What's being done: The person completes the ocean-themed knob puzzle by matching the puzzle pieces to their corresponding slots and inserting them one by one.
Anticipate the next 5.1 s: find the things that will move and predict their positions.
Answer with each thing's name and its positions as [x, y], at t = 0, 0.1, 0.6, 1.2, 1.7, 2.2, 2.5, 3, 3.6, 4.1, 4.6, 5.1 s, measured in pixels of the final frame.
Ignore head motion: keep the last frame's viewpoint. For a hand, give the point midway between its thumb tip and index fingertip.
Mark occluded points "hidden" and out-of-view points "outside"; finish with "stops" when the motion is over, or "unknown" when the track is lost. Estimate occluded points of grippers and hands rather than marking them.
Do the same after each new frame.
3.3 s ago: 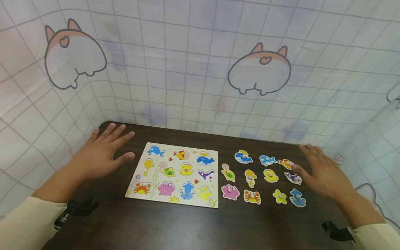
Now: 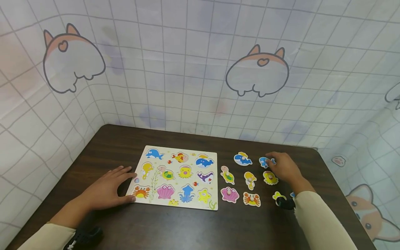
light blue dolphin puzzle piece: [266, 162] [266, 162] [265, 161] [264, 159] [259, 154] [252, 152] [247, 152] [236, 150] [228, 149] [219, 150] [211, 151] [203, 151]
right hand: [262, 157] [262, 157] [262, 157] [262, 158] [257, 153] [251, 151] [246, 151] [237, 149] [228, 149] [220, 150] [212, 149] [205, 149]

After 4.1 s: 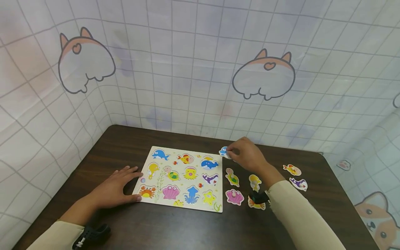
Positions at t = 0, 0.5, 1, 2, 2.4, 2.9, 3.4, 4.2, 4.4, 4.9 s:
light blue dolphin puzzle piece: [225, 152] [217, 152] [209, 152] [195, 152] [189, 152] [182, 152] [178, 152] [171, 152] [168, 152] [164, 153]
right hand: [226, 152] [218, 151] [210, 151] [195, 151] [190, 151] [183, 151] [178, 151] [171, 150] [169, 150] [166, 150]

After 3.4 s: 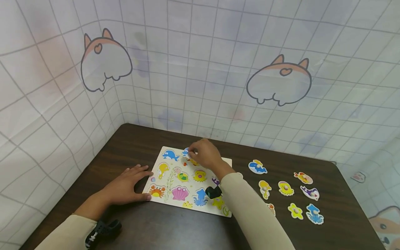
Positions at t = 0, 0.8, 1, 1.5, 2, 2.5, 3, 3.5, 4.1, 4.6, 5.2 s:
light blue dolphin puzzle piece: [188, 153] [181, 153] [179, 153] [174, 154] [171, 155] [169, 155] [168, 155] [167, 155] [167, 155] [170, 154] [170, 154]
right hand: [189, 152] [182, 151] [180, 151] [177, 151] [174, 152] [171, 152] [169, 152] [169, 152] [169, 152] [177, 152] [190, 153]

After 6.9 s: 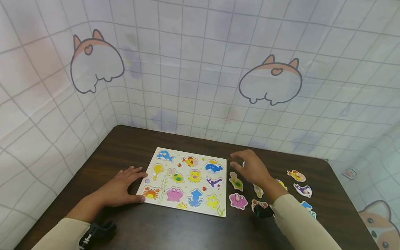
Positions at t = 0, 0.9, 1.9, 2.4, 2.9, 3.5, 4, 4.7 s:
orange and yellow fish puzzle piece: [297, 176] [297, 176] [297, 176] [297, 176] [297, 176] [295, 174] [295, 175] [287, 166]
right hand: [229, 159] [256, 161] [271, 164] [279, 165] [287, 168] [292, 172] [292, 173] [283, 165]

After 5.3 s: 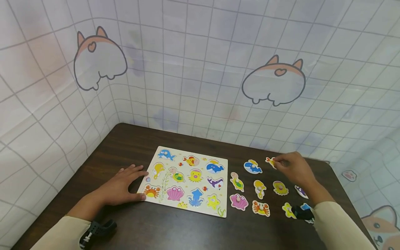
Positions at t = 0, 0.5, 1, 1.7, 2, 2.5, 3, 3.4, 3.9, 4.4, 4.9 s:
orange and yellow fish puzzle piece: [274, 162] [258, 160] [248, 159] [236, 158] [231, 158] [224, 158] [218, 157] [211, 158] [205, 159] [198, 160] [194, 160]
right hand: [271, 162] [257, 159] [245, 158] [233, 158] [229, 157] [222, 157] [216, 156] [209, 157] [203, 157] [197, 158] [192, 157]

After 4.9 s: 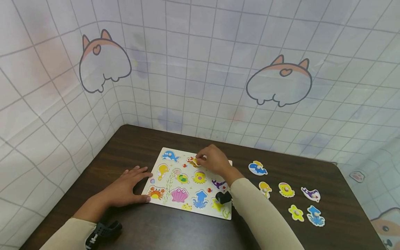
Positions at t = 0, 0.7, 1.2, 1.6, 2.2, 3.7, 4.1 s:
right hand: [196, 158] [193, 159] [193, 160] [195, 160] [206, 162] [238, 162] [245, 163]

